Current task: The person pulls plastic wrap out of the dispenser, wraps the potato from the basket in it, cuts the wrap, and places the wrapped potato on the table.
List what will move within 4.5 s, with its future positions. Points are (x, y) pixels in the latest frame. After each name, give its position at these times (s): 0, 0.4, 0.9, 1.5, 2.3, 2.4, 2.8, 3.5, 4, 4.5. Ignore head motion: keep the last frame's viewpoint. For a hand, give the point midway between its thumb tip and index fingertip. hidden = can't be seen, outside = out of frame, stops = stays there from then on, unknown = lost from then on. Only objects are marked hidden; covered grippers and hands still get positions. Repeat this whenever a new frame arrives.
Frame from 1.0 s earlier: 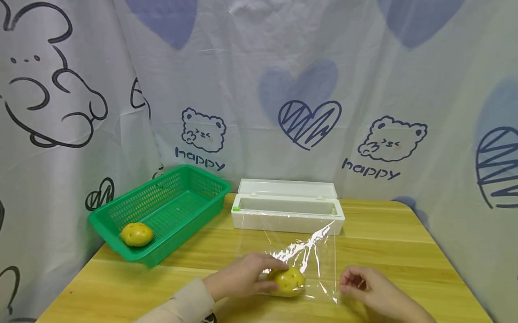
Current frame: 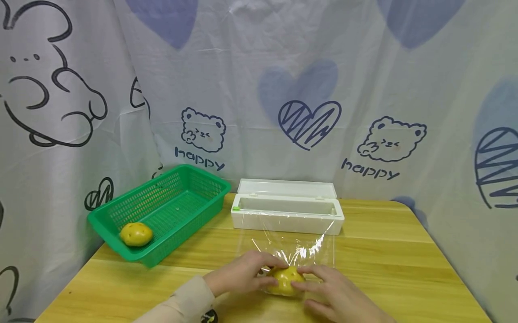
yellow potato: (286, 281) (284, 277) (283, 273) (286, 268) (285, 258) (285, 257) (286, 252) (284, 246) (285, 244) (285, 242)
clear plastic wrap sheet: (287, 254) (287, 252) (287, 250) (287, 246) (287, 241) (287, 240) (287, 237) stops
left hand: (281, 269) (279, 264) (276, 258) (274, 263) (277, 253) (278, 251) (279, 246) (278, 243) (276, 239) (276, 238)
right hand: (292, 286) (291, 282) (289, 273) (289, 264) (287, 249) (288, 247) (289, 241) (288, 242) (289, 239) (289, 236)

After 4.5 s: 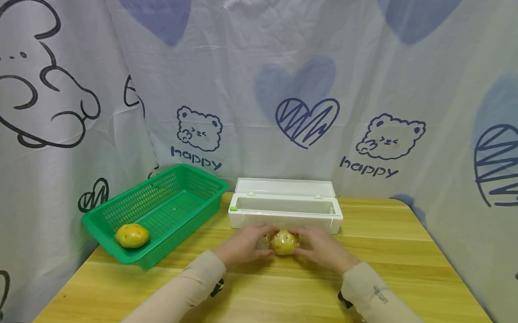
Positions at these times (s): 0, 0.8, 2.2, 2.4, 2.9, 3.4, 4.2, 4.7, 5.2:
clear plastic wrap sheet: (284, 234) (285, 236) (279, 239) (252, 240) stops
left hand: (274, 238) (275, 236) (242, 210) (238, 208) stops
right hand: (288, 236) (287, 235) (284, 233) (281, 230) (267, 218) (250, 209) (238, 204) stops

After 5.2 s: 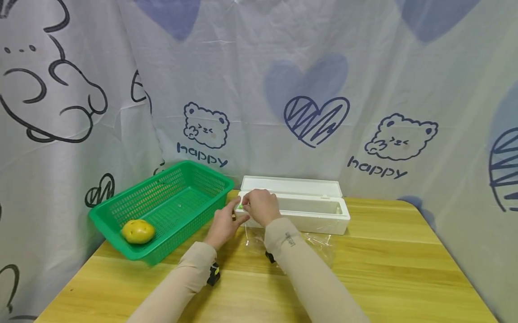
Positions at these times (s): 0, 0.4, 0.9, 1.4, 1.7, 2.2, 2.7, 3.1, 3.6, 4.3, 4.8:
small green slide cutter: (240, 206) (244, 206) (246, 207) (253, 208) (256, 208) (259, 209) (263, 209) (270, 210) (278, 210) (289, 211) (292, 211)
right hand: (242, 204) (245, 205) (249, 205) (254, 206) (257, 206) (260, 207) (264, 208) (270, 208) (277, 209) (289, 210) (291, 211)

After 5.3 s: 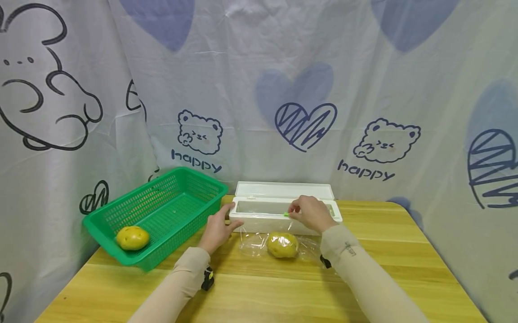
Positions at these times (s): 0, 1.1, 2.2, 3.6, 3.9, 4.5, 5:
small green slide cutter: (287, 214) (302, 215) (312, 215) (317, 216) (327, 216) (332, 217) (335, 217)
right hand: (286, 213) (300, 213) (310, 214) (313, 215) (322, 215) (327, 215) (332, 215)

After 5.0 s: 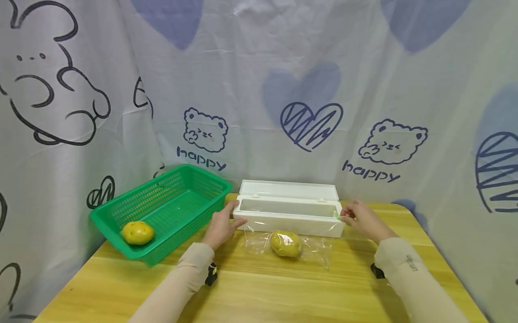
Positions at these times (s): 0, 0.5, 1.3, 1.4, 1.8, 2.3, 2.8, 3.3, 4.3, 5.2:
yellow potato: (286, 243) (286, 243) (286, 243) (286, 243) (282, 243) (282, 243) (283, 242) (283, 243) (283, 253) (286, 258)
clear plastic wrap sheet: (286, 240) (286, 240) (286, 240) (286, 240) (281, 241) (282, 239) (283, 239) (283, 240) (283, 252) (286, 255)
left hand: (242, 207) (242, 207) (239, 209) (239, 210) (237, 210) (273, 236) (274, 238) (274, 239) (274, 247) (274, 244)
right hand: (336, 216) (335, 216) (298, 236) (294, 238) (288, 239) (286, 237) (286, 238) (285, 238) (286, 243) (290, 241)

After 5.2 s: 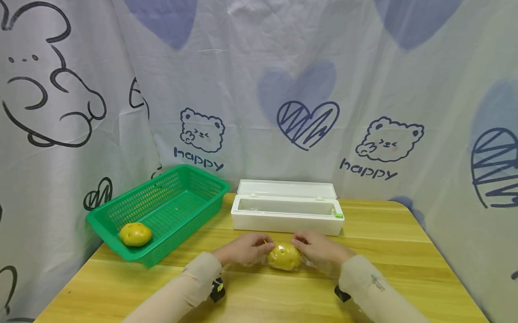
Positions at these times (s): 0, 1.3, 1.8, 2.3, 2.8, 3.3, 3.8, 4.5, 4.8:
yellow potato: (284, 257) (284, 246) (284, 250) (286, 255) stops
clear plastic wrap sheet: (284, 254) (284, 246) (284, 250) (289, 259) (289, 266) (286, 268) stops
left hand: (272, 243) (277, 241) (277, 247) (277, 245) (279, 244) (275, 246) (273, 292) stops
right hand: (288, 240) (284, 240) (285, 244) (289, 249) (292, 257) (295, 265) (289, 292) stops

